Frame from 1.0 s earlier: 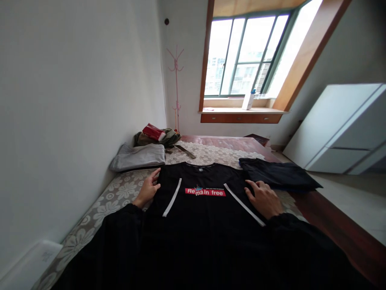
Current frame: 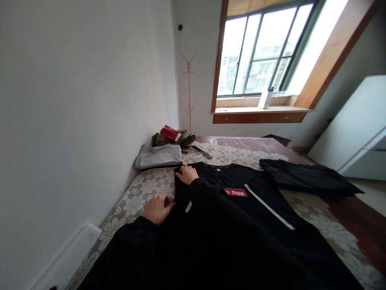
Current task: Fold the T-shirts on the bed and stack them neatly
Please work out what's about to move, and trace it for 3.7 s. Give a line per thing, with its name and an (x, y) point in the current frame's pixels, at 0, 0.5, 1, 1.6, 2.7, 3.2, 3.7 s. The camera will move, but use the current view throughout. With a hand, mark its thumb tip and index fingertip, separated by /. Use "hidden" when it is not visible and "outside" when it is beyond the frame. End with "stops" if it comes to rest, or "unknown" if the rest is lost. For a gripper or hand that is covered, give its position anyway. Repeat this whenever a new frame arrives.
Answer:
black printed T-shirt: (235, 209) (240, 213) (246, 218) (224, 230) stops
left hand: (172, 204)/(169, 208) (169, 205)/(167, 211) (169, 204)/(172, 203) (170, 205)/(174, 201) (198, 185)/(190, 176) (200, 208)/(193, 194) outside
right hand: (177, 174)/(180, 174) (177, 172)/(178, 172) (177, 181)/(176, 175) (225, 183)/(219, 175) (257, 191)/(250, 183) (264, 214)/(259, 196) unknown

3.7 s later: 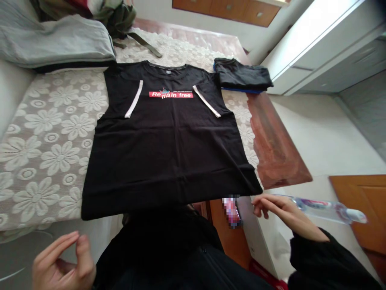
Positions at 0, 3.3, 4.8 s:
black printed T-shirt: (171, 130) (175, 136) (167, 115)
left hand: (91, 228)/(77, 234) (0, 49)/(38, 79) (122, 111)/(121, 100)
right hand: (258, 199)/(251, 207) (270, 72)/(267, 83) (217, 103)/(222, 88)

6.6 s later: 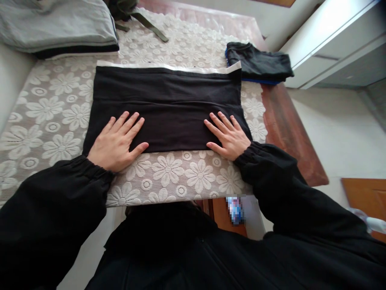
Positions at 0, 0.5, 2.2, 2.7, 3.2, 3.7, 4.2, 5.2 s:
black printed T-shirt: (169, 109) (168, 109) (180, 93) (175, 100) (171, 100) stops
left hand: (148, 145)/(146, 119) (102, 159)/(105, 144) (56, 51)/(66, 52) (87, 66)/(92, 66) (168, 100)/(169, 86) (168, 106)/(170, 88) (174, 122)/(172, 87) (177, 119)/(175, 87)
right hand: (205, 145)/(203, 121) (242, 150)/(239, 141) (263, 72)/(258, 75) (241, 83)/(241, 84) (170, 106)/(167, 88) (174, 109)/(169, 91) (177, 123)/(172, 89) (175, 124)/(169, 88)

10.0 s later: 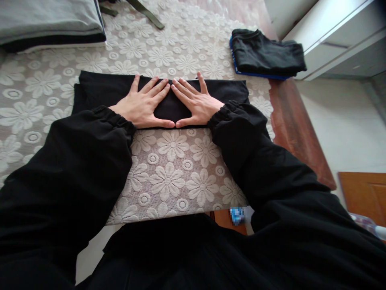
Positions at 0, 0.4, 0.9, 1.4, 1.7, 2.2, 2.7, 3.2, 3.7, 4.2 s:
black printed T-shirt: (168, 103) (168, 103) (168, 103) (168, 103) (168, 103) (168, 103) (168, 103) (168, 103) (163, 104) (160, 104)
left hand: (176, 124)/(172, 84) (176, 123)/(173, 84) (145, 102)/(137, 78) (112, 96)/(98, 77) (111, 97)/(93, 75) (113, 98)/(97, 76) (109, 97)/(81, 72) (102, 99)/(74, 93) (96, 103)/(61, 69) (83, 98)/(61, 64)
right hand: (172, 126)/(166, 87) (173, 127)/(166, 87) (192, 116)/(188, 85) (211, 103)/(210, 82) (211, 102)/(211, 80) (210, 104)/(212, 80) (212, 101)/(212, 80) (212, 102)/(212, 81) stops

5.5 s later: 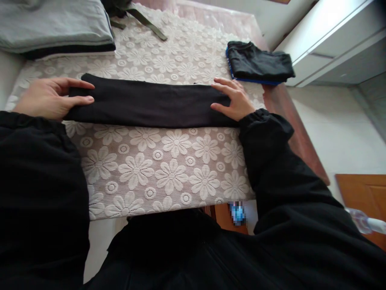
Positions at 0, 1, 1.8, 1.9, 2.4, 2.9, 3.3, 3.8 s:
black printed T-shirt: (162, 105) (204, 102) (203, 113) (201, 111) (204, 108) stops
left hand: (95, 101)/(87, 88) (198, 49)/(200, 23) (181, 112)/(178, 91) (180, 110)/(176, 90) (181, 111)/(181, 93) stops
right hand: (207, 104)/(206, 88) (249, 42)/(219, 65) (224, 103)/(230, 104) (224, 103)/(229, 104) (220, 106)/(226, 96) (230, 98)/(235, 84) (234, 101)/(228, 89) (226, 110)/(234, 72)

